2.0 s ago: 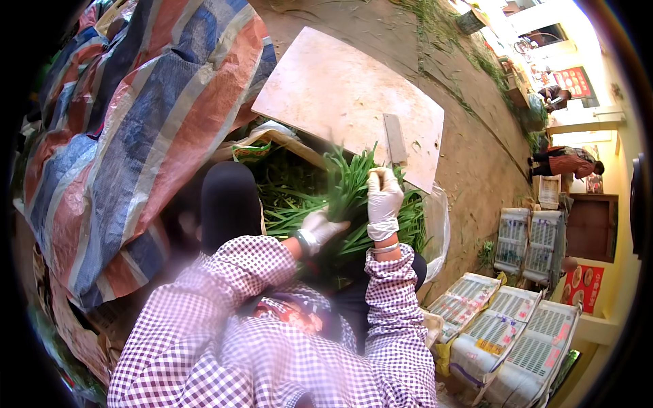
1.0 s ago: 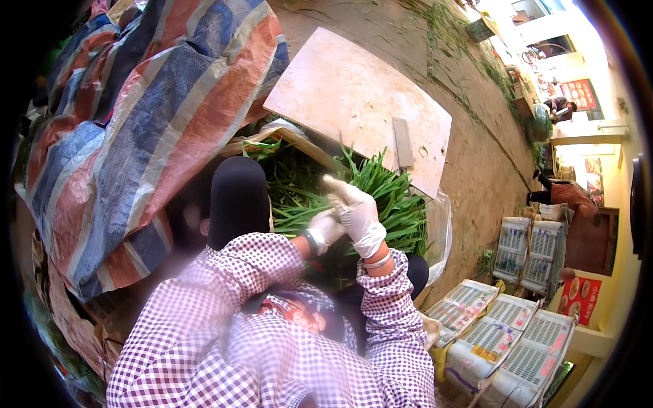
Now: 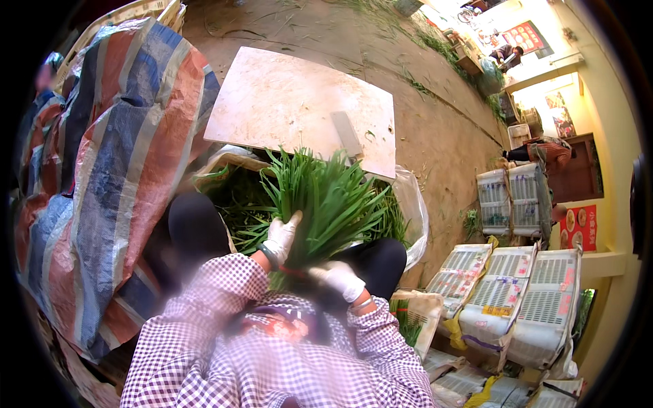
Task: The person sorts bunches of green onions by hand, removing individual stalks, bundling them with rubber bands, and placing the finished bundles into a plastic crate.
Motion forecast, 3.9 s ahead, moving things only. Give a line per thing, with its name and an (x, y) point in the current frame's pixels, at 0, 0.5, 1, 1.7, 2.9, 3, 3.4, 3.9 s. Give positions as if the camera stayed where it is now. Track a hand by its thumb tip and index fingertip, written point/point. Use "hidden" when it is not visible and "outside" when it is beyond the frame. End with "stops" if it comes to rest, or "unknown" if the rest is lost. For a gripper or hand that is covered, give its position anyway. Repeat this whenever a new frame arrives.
green onion bundle with red rubber band: (321, 214) (316, 220) (328, 230) (312, 193) (324, 241) (324, 242) (321, 243) (311, 254)
left hand: (301, 213)/(298, 216) (307, 244)/(308, 231) (302, 238)/(306, 233) (271, 187)/(300, 186) (319, 266)/(319, 252) (319, 267)/(318, 256) (306, 244)/(304, 242) (321, 287)/(352, 250)
right hand: (311, 272)/(316, 270) (321, 250)/(329, 238) (344, 255)/(344, 247) (308, 268)/(334, 235) (355, 271)/(348, 272) (354, 271)/(348, 273) (351, 274)/(347, 273) (349, 280)/(348, 279)

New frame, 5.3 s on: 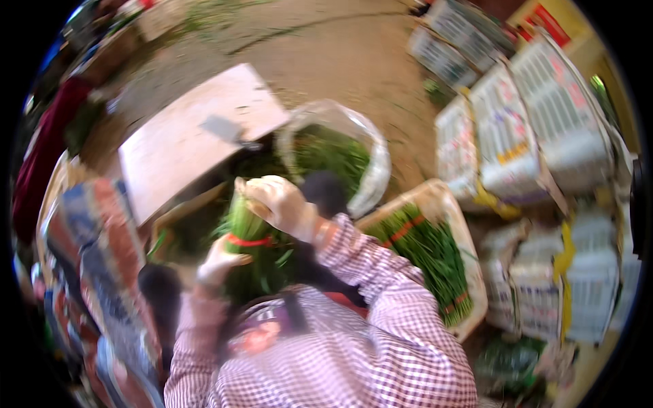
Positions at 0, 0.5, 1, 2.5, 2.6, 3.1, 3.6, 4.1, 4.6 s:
green onion bundle with red rubber band: (250, 240) (243, 229) (283, 194) (447, 249) (428, 257) (414, 252) stops
left hand: (250, 260)/(253, 232) (254, 242)/(241, 212) (303, 214)/(272, 154) (363, 252)/(371, 232) (345, 231)/(348, 212) (304, 211)/(300, 201) (334, 215)/(336, 204) (355, 215)/(358, 205) (350, 211)/(354, 204)
right hand: (251, 208)/(243, 184) (262, 212)/(259, 170) (309, 210)/(308, 150) (446, 236)/(440, 225) (427, 241)/(424, 227) (416, 232)/(417, 221) (411, 231)/(420, 216) (414, 232)/(429, 219) (414, 272)/(434, 263)

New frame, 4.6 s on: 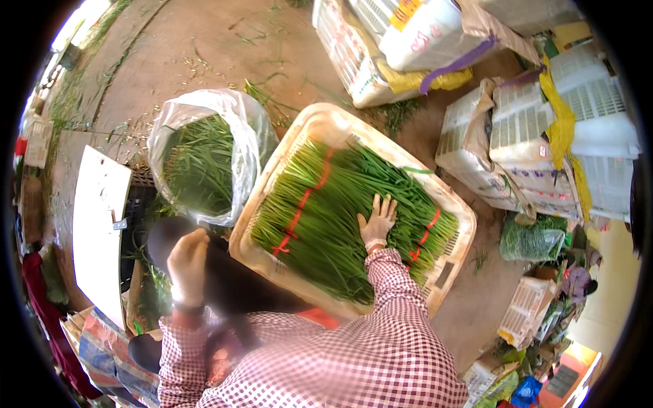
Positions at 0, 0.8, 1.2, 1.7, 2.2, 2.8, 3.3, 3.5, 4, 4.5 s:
green onion bundle with red rubber band: (352, 194) (343, 197) (338, 189) (351, 192) (351, 192) hidden hidden hidden hidden hidden
left hand: (200, 243)/(201, 231) (205, 247)/(205, 237) (205, 249)/(205, 239) (201, 249)/(203, 241) (172, 255)/(173, 245) (167, 250)/(166, 239) (186, 203)/(190, 192) (190, 187)/(191, 188) (183, 200)/(180, 205) (184, 180)/(185, 181)
right hand: (360, 215)/(380, 194) (318, 184)/(337, 148) (312, 189)/(325, 167) (357, 202)/(381, 182) (372, 199)/(390, 187) (200, 163)/(200, 141) (197, 180)/(195, 148) (204, 180)/(198, 149) (204, 163)/(209, 142) (217, 155)/(214, 146)

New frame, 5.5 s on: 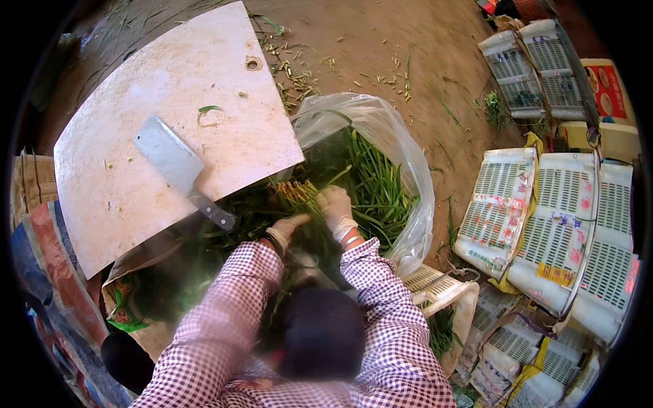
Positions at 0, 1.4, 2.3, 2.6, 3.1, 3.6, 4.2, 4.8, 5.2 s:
loose bunch of green onions: (311, 219) (388, 225) (48, 178) (91, 181) (101, 206) (101, 192) (98, 209) (98, 213) (98, 205)
left hand: (309, 216)/(312, 215) (375, 218)/(373, 193) (89, 224)/(72, 203) (115, 229)/(122, 209) (129, 256)/(126, 246) (131, 238)/(145, 228) (123, 243)/(136, 234) (120, 245)/(132, 240) (127, 240)/(136, 235)
right hand: (319, 196)/(322, 194) (411, 215)/(397, 199) (95, 222)/(94, 187) (168, 194)/(166, 181) (147, 202)/(155, 193) (137, 208)/(160, 157) (152, 194)/(166, 154) (149, 209)/(154, 147) (140, 219)/(132, 159)

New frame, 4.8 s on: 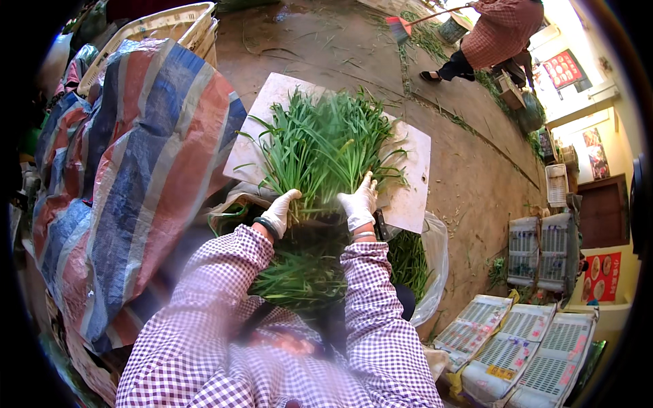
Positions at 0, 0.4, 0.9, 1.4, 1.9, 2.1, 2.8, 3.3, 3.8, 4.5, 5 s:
loose bunch of green onions: (301, 158) (302, 154) (301, 158) (291, 162) (267, 170) (273, 169) (289, 172) (320, 134) (291, 141) (278, 132) (392, 200)
left hand: (300, 190)/(306, 195) (305, 192)/(310, 196) (311, 194)/(318, 199) (301, 201)/(306, 203) (279, 207)/(283, 208) (291, 220)/(294, 222) (301, 223)/(302, 199) (310, 163)/(314, 134) (300, 150)/(306, 138) (291, 148)/(298, 143) (274, 143)/(287, 144)
right hand: (341, 193)/(373, 172) (329, 192)/(362, 166) (344, 195)/(372, 169) (346, 190)/(374, 169) (345, 193)/(372, 165) (306, 212)/(318, 190) (285, 235)/(294, 209) (298, 160)/(294, 149) (313, 150)/(299, 132) (281, 147)/(286, 121) (454, 185)/(441, 183)

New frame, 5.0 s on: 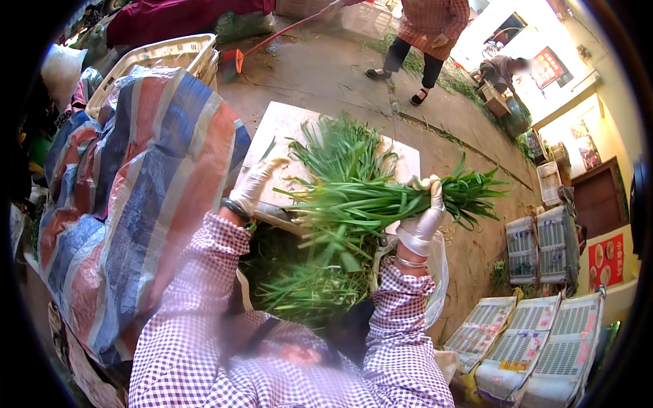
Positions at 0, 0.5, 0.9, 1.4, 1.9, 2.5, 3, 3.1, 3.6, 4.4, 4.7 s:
loose bunch of green onions: (388, 202) (401, 249) (406, 271) (415, 282) (443, 303) (423, 274) (410, 267) (405, 267) (408, 276) (421, 280) (422, 283)
left hand: (284, 161)/(294, 162) (304, 238)/(312, 225) (331, 262)/(323, 251) (324, 268)/(324, 264) (299, 285)/(297, 280) (329, 278)/(323, 269) (345, 284)/(354, 274) (347, 288)/(355, 277) (357, 294)/(363, 278) (338, 293)/(342, 289) (338, 289)/(333, 274)
right hand: (439, 183)/(428, 183) (453, 236)/(448, 235) (438, 261)/(428, 261) (428, 282)/(417, 287) (481, 291)/(474, 287) (468, 258)/(463, 260) (461, 260)/(456, 263) (457, 259)/(452, 261) (458, 257)/(452, 259) (474, 264)/(469, 266) (473, 265)/(468, 266)

